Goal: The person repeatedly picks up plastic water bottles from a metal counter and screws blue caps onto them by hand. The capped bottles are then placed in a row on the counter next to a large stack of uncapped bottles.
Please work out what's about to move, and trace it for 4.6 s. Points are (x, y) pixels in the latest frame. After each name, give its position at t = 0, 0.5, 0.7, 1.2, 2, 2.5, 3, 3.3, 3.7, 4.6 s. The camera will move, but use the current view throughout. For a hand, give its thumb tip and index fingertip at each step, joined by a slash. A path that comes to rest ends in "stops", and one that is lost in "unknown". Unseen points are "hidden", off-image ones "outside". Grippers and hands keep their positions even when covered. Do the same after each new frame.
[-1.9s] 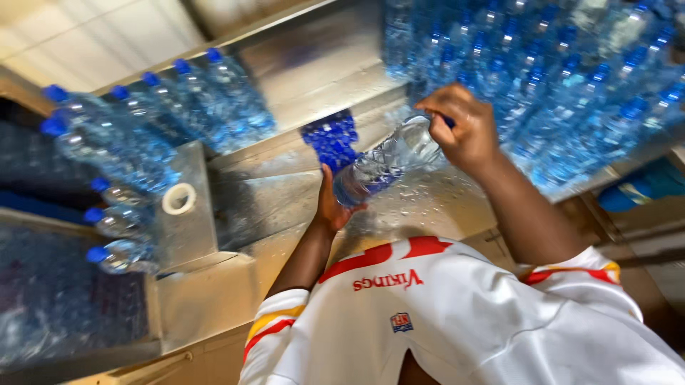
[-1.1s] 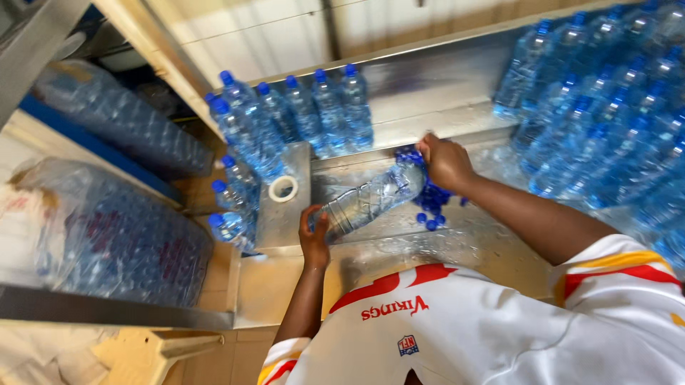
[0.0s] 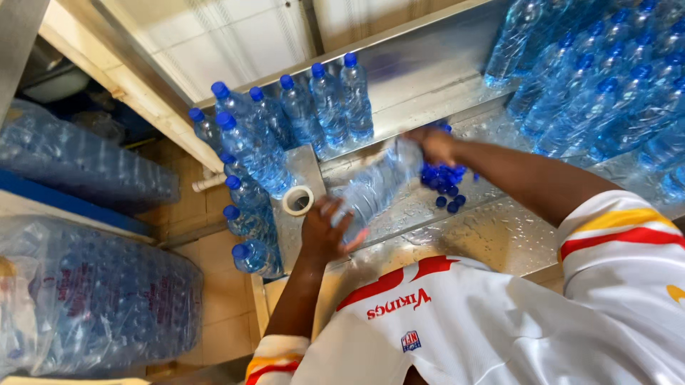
clear water bottle with blue cap: (375, 187) (297, 136) (293, 129) (279, 120) stops
clear water bottle with blue cap: hidden hidden hidden hidden (592, 123) (512, 176) (440, 188) (424, 192) (427, 197) (379, 152)
left hand: (369, 234)/(351, 213) (348, 150)/(321, 140) (338, 135)/(317, 129) (341, 139)/(326, 138) (430, 180)/(423, 180) (433, 183)/(441, 191) (380, 203)/(381, 209) (372, 212)/(384, 213) (366, 201)/(370, 208) (370, 203)/(330, 185)
right hand: (403, 136)/(406, 149) (257, 100)/(275, 91) (258, 109)/(271, 84) (434, 217)/(437, 208) (595, 90)/(597, 75) (571, 133)/(555, 127) (491, 134)/(474, 138) (468, 134)/(452, 137) (476, 158)/(467, 154) (414, 81)/(421, 100)

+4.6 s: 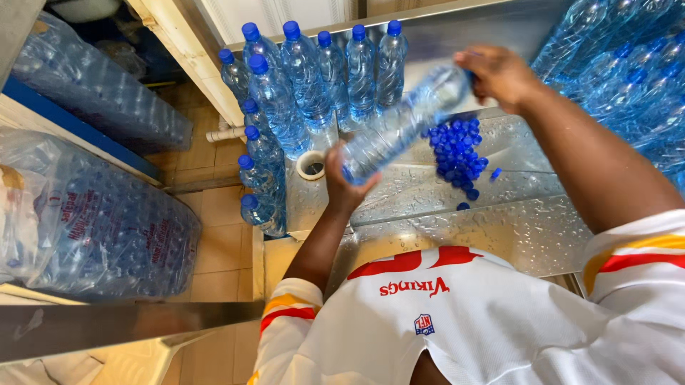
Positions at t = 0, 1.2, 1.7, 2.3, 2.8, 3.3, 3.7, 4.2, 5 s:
clear water bottle with blue cap: (405, 123) (304, 102) stops
clear water bottle with blue cap: hidden hidden hidden outside outside (527, 228) (436, 252) (378, 241) (305, 169)
left hand: (384, 175)/(348, 149) (355, 132)/(335, 124) (362, 130)/(339, 131) (466, 157)/(445, 152) (465, 182)/(453, 179) (370, 212)/(368, 209) (333, 208)/(334, 213) (359, 261)/(345, 232) (311, 186)/(257, 174)
right hand: (456, 55)/(457, 77) (452, 211)/(460, 210) outside outside (602, 160)/(581, 159) (484, 169)/(471, 156) (446, 208)/(433, 197) (406, 172)/(415, 186) (297, 166)/(292, 136)

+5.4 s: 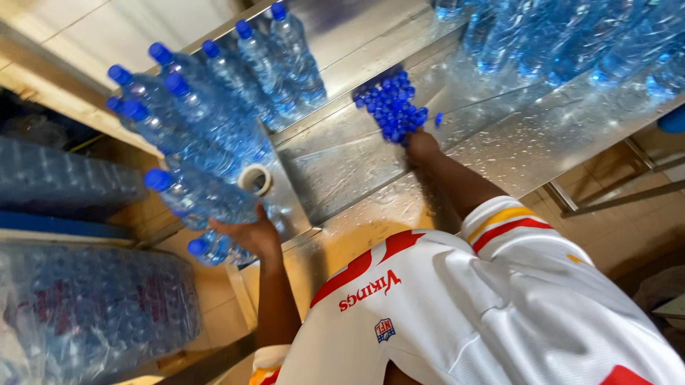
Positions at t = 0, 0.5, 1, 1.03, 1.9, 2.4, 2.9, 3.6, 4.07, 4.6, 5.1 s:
clear water bottle with blue cap: hidden hidden (667, 26) (667, 26) (521, 114) (441, 164) (437, 168) (439, 169) (451, 170) (413, 148) (370, 168)
left hand: (259, 203)/(203, 218) (266, 195)/(214, 234) (375, 145)/(351, 142) (380, 143)/(359, 137) (495, 152)/(455, 117) (470, 164)/(423, 135) (462, 161)/(423, 149) (468, 165)/(424, 134) (417, 164)/(404, 159) (378, 186)/(333, 161) (326, 206)/(320, 203)
right hand: (399, 142)/(400, 138) (440, 121)/(447, 119) outside outside (507, 93)/(514, 83) (388, 152)/(385, 142) (392, 167)/(393, 161) (413, 157)/(408, 144) (447, 147)/(442, 144) (453, 77)/(436, 92) (404, 98)/(406, 110)

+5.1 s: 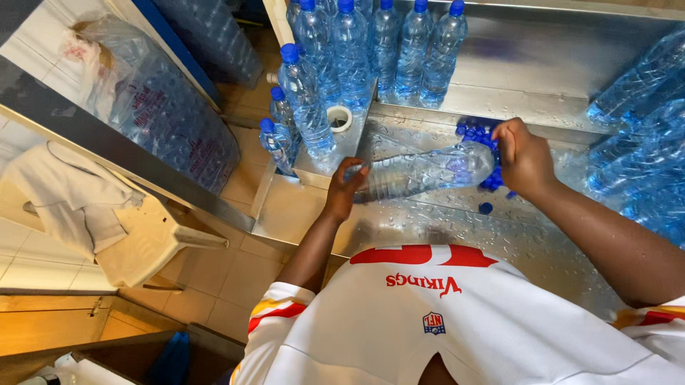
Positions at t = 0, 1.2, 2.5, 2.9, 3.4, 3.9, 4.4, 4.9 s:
clear water bottle with blue cap: (426, 172) (373, 134) (336, 102) stops
clear water bottle with blue cap: hidden hidden hidden hidden hidden outside (540, 202) (492, 208)
left hand: (370, 172)/(367, 168) (348, 183)/(354, 181) (350, 164)/(317, 151) (415, 177)/(399, 164) (473, 193)/(469, 180) (500, 203)/(499, 192) (552, 237)/(526, 179) (514, 221)/(484, 181)
right hand: (498, 138)/(492, 151) (422, 97)/(427, 108) (380, 236)/(379, 211) (470, 201)/(488, 182) outside outside (550, 180)/(557, 178) (479, 155)/(482, 150)

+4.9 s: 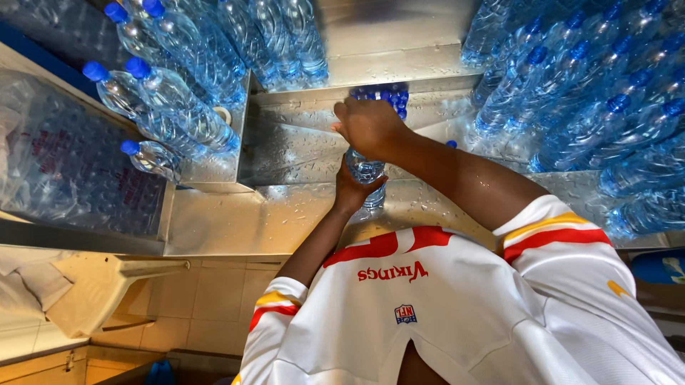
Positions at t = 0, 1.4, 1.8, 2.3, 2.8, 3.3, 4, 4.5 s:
clear water bottle with blue cap: (366, 176) (370, 176) (386, 171) (402, 158) (358, 167) (314, 165) (212, 150) (178, 148)
left hand: (392, 182)/(362, 150) (403, 189)/(376, 155) (410, 191)/(390, 147) (355, 165)/(338, 147) (302, 182)/(302, 178) (252, 170)/(260, 177) (222, 194)/(162, 182) (208, 170)/(164, 162)
right hand: (331, 130)/(338, 123) (366, 158)/(361, 150) (391, 159)/(391, 159) (462, 119)/(449, 120) (409, 138)/(403, 132) (371, 122)/(361, 127) (199, 116)/(213, 115) (136, 138)/(133, 106)

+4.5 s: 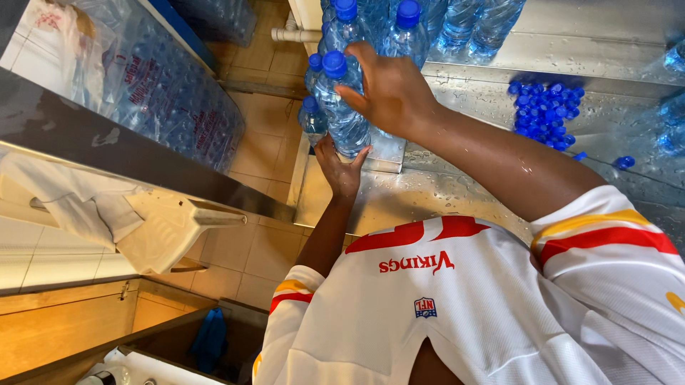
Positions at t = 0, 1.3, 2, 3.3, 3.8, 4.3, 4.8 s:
clear water bottle with blue cap: hidden hidden outside (581, 183) (588, 182) (577, 175) (567, 176)
small blue bottle cap: (579, 157) (638, 156) hidden hidden hidden hidden hidden
left hand: (374, 143)/(328, 125) (502, 170)/(500, 154) (569, 174)/(575, 161) (606, 189)/(563, 147) (612, 186)/(578, 141) (621, 189)/(578, 144) (503, 159)/(519, 164)
right hand: (342, 98)/(351, 60) (554, 172)/(559, 163) outside (560, 137)/(550, 137) (570, 124)/(570, 125) (578, 146)/(574, 136) (637, 164)/(633, 170)

